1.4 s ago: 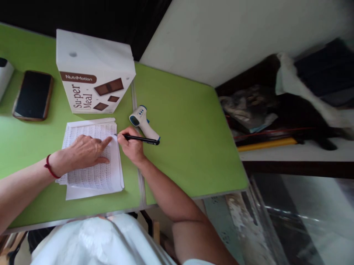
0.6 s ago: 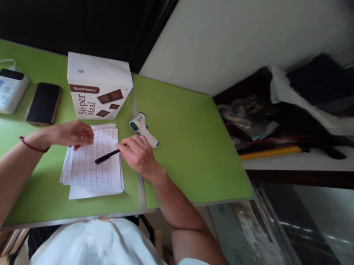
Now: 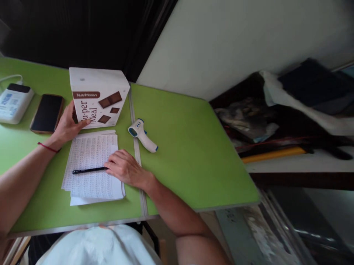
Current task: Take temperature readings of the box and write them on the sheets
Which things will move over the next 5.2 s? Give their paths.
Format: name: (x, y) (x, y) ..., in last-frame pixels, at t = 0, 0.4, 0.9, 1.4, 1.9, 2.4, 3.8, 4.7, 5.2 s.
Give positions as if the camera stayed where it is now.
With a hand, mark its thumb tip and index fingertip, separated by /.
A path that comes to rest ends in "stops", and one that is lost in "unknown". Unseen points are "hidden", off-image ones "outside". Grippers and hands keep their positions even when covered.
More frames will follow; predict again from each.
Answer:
white Super Meal box: (98, 99) (99, 105) (104, 111) stops
white and blue infrared thermometer: (142, 135) (140, 133) (139, 134) (113, 147) stops
left hand: (92, 121)/(83, 105) (89, 122)/(87, 115) (91, 126)/(89, 117) (94, 132)/(89, 120) stops
right hand: (106, 170)/(106, 166) (134, 140)/(142, 129) (131, 144)/(126, 139) (108, 153)/(107, 153) stops

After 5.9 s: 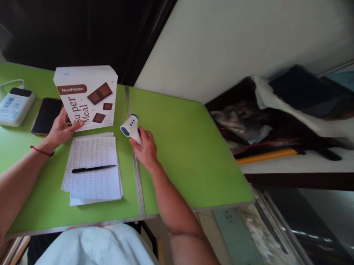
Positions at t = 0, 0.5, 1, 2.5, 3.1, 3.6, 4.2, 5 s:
white Super Meal box: (87, 98) (93, 99) (96, 98) stops
black pen: (94, 169) (94, 169) (94, 168) (132, 151) stops
left hand: (87, 122)/(79, 109) (84, 122)/(79, 109) (80, 123)/(70, 115) (109, 176)/(111, 151) stops
right hand: (130, 138)/(136, 128) (134, 140)/(137, 132) (108, 166)/(108, 160) (116, 148)/(118, 151) stops

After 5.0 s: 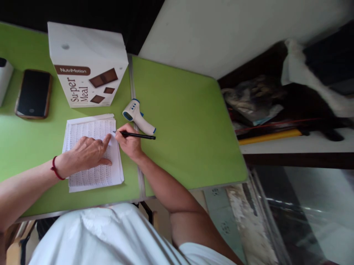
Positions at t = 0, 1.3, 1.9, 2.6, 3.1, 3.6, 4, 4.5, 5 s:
white Super Meal box: (88, 67) (88, 67) (88, 67) (88, 67) (88, 76) (91, 80) (95, 84) (95, 86) (96, 88)
white and blue infrared thermometer: (138, 118) (138, 118) (138, 118) (138, 118) (138, 118) (135, 114) (116, 132) (111, 131) (111, 132)
black pen: (134, 135) (138, 135) (137, 134) (127, 138) (91, 147) stops
left hand: (109, 161)/(109, 134) (109, 161)/(110, 135) (109, 162)/(110, 135) (76, 100)/(66, 92) (79, 103)/(67, 82) unknown
right hand: (117, 132)/(119, 136) (120, 131)/(121, 135) (119, 131)/(120, 135) (121, 130)/(116, 128) (104, 145)/(104, 139) (131, 121)/(133, 117) (106, 138)/(105, 132) (102, 135)/(103, 132) (102, 136)/(103, 134)

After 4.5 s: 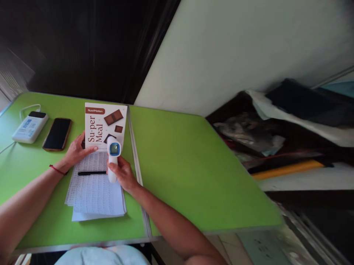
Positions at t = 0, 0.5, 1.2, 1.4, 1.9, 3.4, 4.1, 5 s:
white Super Meal box: (105, 127) (106, 128) (106, 128) (106, 129) (106, 128) (105, 128) (105, 129) (99, 122)
white and blue infrared thermometer: (113, 158) (113, 159) (114, 159) (113, 160) (112, 160) (115, 160) (113, 161) (134, 150)
left hand: (97, 146)/(94, 136) (98, 149)/(94, 136) (98, 149)/(95, 135) (99, 150)/(95, 134) (98, 150)/(94, 134) (99, 149)/(93, 135) (98, 150)/(93, 135) (92, 142)/(87, 129)
right hand: (108, 164)/(109, 162) (108, 164)/(109, 163) (109, 164)/(110, 163) (109, 165)/(110, 163) (109, 165)/(110, 164) (110, 164)/(108, 162) (109, 166)/(109, 165) (132, 157)/(135, 153)

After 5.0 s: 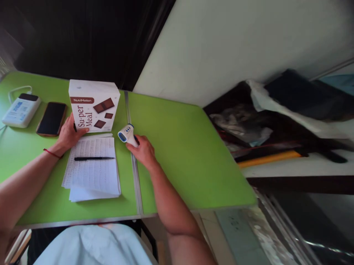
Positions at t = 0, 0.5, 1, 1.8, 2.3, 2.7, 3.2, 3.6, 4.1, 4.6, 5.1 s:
black pen: (94, 158) (94, 158) (105, 158) (131, 150) stops
left hand: (87, 129)/(82, 115) (89, 128)/(72, 113) (111, 178)/(109, 170) (109, 175)/(110, 153) stops
right hand: (127, 144)/(130, 140) (124, 145)/(127, 138) (105, 159)/(107, 160) (116, 149)/(118, 150) (115, 149)/(116, 153) (115, 150)/(116, 154) (116, 149)/(117, 153) (116, 150)/(117, 153) (117, 149)/(118, 153) stops

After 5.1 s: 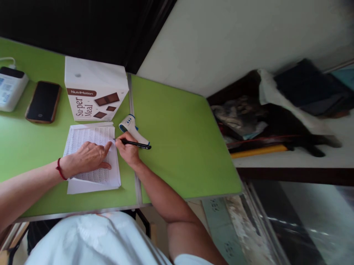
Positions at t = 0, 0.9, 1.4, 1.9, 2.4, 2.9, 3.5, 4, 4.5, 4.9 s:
white Super Meal box: (96, 89) (96, 89) (96, 89) (93, 94) (96, 94) (102, 105) stops
white and blue infrared thermometer: (133, 130) (133, 130) (133, 130) (133, 130) (133, 130) (132, 129) (121, 142) (113, 143) stops
black pen: (132, 143) (132, 143) (139, 147) (89, 157) stops
left hand: (109, 166)/(110, 142) (109, 166)/(109, 142) (110, 159)/(109, 145) (86, 115)/(74, 94) (87, 114)/(79, 107) (92, 121)/(90, 109) stops
right hand: (118, 138)/(119, 142) (117, 139)/(118, 143) (123, 138)/(123, 137) (103, 155)/(98, 152) (97, 162)/(97, 157) (127, 133)/(134, 123) (114, 144)/(108, 136) (106, 145)/(106, 146) stops

